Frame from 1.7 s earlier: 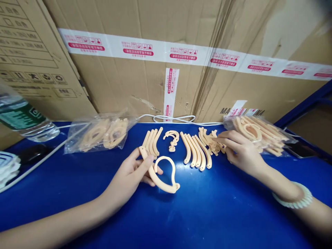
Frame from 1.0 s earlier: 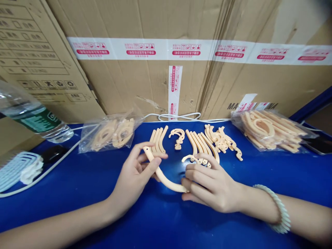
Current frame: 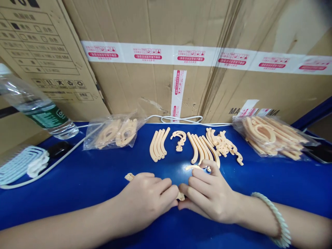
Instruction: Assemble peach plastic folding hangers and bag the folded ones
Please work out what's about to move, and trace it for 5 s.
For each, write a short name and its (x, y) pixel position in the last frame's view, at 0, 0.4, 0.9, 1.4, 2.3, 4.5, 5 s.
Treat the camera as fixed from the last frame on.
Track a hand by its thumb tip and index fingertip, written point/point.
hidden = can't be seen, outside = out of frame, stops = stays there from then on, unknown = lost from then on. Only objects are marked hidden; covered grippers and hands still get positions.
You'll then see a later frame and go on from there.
peach plastic hanger arm: (153, 188) (155, 191) (146, 150) (148, 143) stops
peach plastic hanger hook: (195, 167) (194, 170) (190, 150) (190, 143) (182, 135) stops
left hand: (178, 196)/(167, 202) (175, 203)/(166, 209) (159, 168)/(162, 170) (141, 161)/(152, 161) (153, 165)/(154, 171) (154, 167)/(154, 172) (154, 167)/(155, 173)
right hand: (180, 201)/(183, 192) (183, 203)/(186, 201) (190, 177)/(183, 178) (192, 164)/(186, 165) unknown

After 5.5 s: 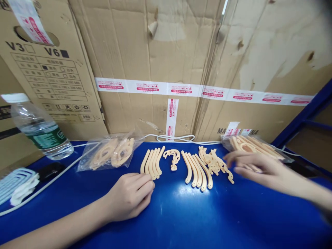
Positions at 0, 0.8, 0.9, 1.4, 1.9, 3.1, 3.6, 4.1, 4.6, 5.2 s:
peach plastic hanger arm: (144, 163) (144, 163) (144, 163) (146, 160) (149, 152) (150, 154) (151, 155) (156, 159) (157, 168) (154, 180)
peach plastic hanger hook: (176, 154) (176, 154) (176, 154) (176, 154) (176, 154) (178, 151) (186, 140) (186, 142) (195, 155) (185, 160)
peach plastic hanger arm: (189, 167) (189, 167) (188, 166) (186, 154) stops
peach plastic hanger arm: (147, 164) (147, 164) (147, 164) (149, 159) (153, 151) (155, 155) stops
peach plastic hanger arm: (195, 169) (195, 169) (194, 168) (191, 154) stops
bunch of peach hanger arms: (155, 163) (155, 163) (155, 163) (156, 157) (159, 150) (160, 153) stops
bunch of peach hanger arms: (203, 172) (203, 172) (201, 169) (197, 155) (197, 152) (197, 155) stops
left hand: (150, 187)/(152, 193) (150, 186)/(152, 192) (149, 186)/(152, 191) (160, 188)/(167, 165) (164, 175)/(166, 153) (150, 166)/(156, 167) (146, 166)/(155, 166) (163, 167)/(161, 166) (173, 178)/(167, 175) (173, 181)/(166, 185)

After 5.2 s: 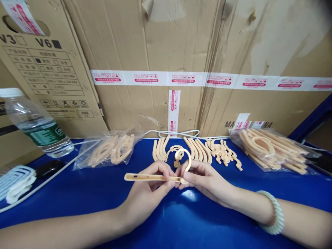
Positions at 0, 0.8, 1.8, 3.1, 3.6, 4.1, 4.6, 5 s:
peach plastic hanger arm: (154, 178) (158, 176) (156, 183) (158, 170) (156, 163) (151, 163) (154, 164) (155, 165)
peach plastic hanger hook: (189, 156) (188, 156) (188, 158) (195, 160) (191, 156) (178, 154) (173, 155) (174, 158)
left hand: (175, 179)/(167, 184) (177, 184)/(168, 186) (177, 185)/(167, 190) (177, 182)/(167, 174) (180, 179)/(173, 173) (178, 176)/(171, 171) (180, 177)/(173, 172) (181, 180)/(172, 173)
right hand: (183, 177)/(180, 176) (181, 178)/(184, 180) (182, 178)/(186, 181) (181, 180)/(187, 183) (193, 155)/(191, 158) (193, 158)/(188, 161) (200, 148)/(194, 147) (189, 168)/(190, 152)

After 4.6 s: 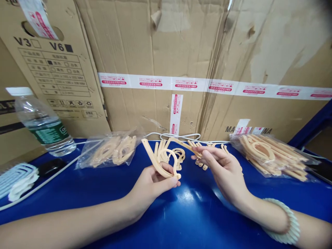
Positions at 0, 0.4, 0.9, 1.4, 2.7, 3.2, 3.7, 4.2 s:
peach plastic hanger arm: (156, 165) (158, 166) (160, 168) (163, 169) (154, 206) (157, 209) (157, 212) (157, 212)
peach plastic hanger hook: (175, 157) (177, 160) (174, 170) (182, 166) (183, 174) (185, 175) stops
peach plastic hanger arm: (189, 147) (189, 149) (196, 160) (198, 164) (207, 203) stops
left hand: (182, 179)/(174, 174) (183, 181)/(174, 175) (182, 188)/(172, 178) (183, 191)/(172, 177) (145, 200)/(140, 204) (141, 203)/(142, 210) (142, 207)/(141, 215) (142, 207)/(142, 217)
right hand: (202, 151)/(196, 150) (191, 170)/(192, 155) (185, 178)/(183, 174) (185, 181)/(185, 180) (220, 200)/(219, 201) (222, 198)/(220, 202) (223, 195)/(219, 200) (224, 195)/(220, 200)

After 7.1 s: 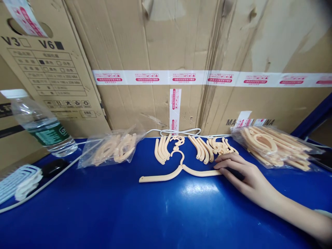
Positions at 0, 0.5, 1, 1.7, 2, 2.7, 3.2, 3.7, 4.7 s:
peach plastic hanger arm: (156, 151) (156, 151) (156, 151) (160, 159) (162, 163) (167, 185) (158, 186) (158, 189) (160, 197)
peach plastic hanger hook: (182, 139) (182, 139) (179, 139) (180, 134) (193, 151) (199, 156) (199, 163) (191, 164) (196, 166)
right hand: (221, 169)/(215, 171) (218, 161)/(210, 164) (176, 147)/(175, 142) (189, 138)/(187, 136) (199, 158)/(195, 156) (190, 181)/(191, 174) (189, 184)/(188, 187) (187, 185)/(185, 188) (188, 184)/(191, 190)

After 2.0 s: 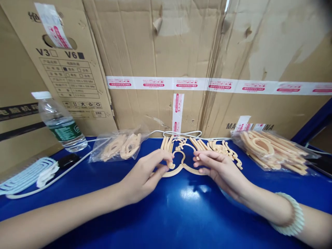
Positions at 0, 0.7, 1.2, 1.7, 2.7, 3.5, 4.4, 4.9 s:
peach plastic hanger arm: (165, 158) (170, 177) (161, 177) (162, 179) (163, 187) (162, 196) (167, 178) (162, 171)
peach plastic hanger hook: (193, 149) (198, 153) (198, 158) (191, 159) (195, 161) (194, 165) (191, 169) (180, 162)
left hand: (166, 164)/(173, 166) (180, 188)/(176, 177) (175, 180)/(166, 183) (177, 183)/(167, 187) (179, 190)/(168, 195) (178, 194)/(168, 203) (185, 196)/(177, 182) (181, 191)/(172, 180)
right hand: (198, 155)/(195, 155) (190, 175)/(191, 170) (189, 177)/(188, 181) (187, 178)/(185, 182) (188, 177)/(191, 183) (187, 181)/(189, 187) (184, 189)/(186, 192) (196, 157)/(195, 155)

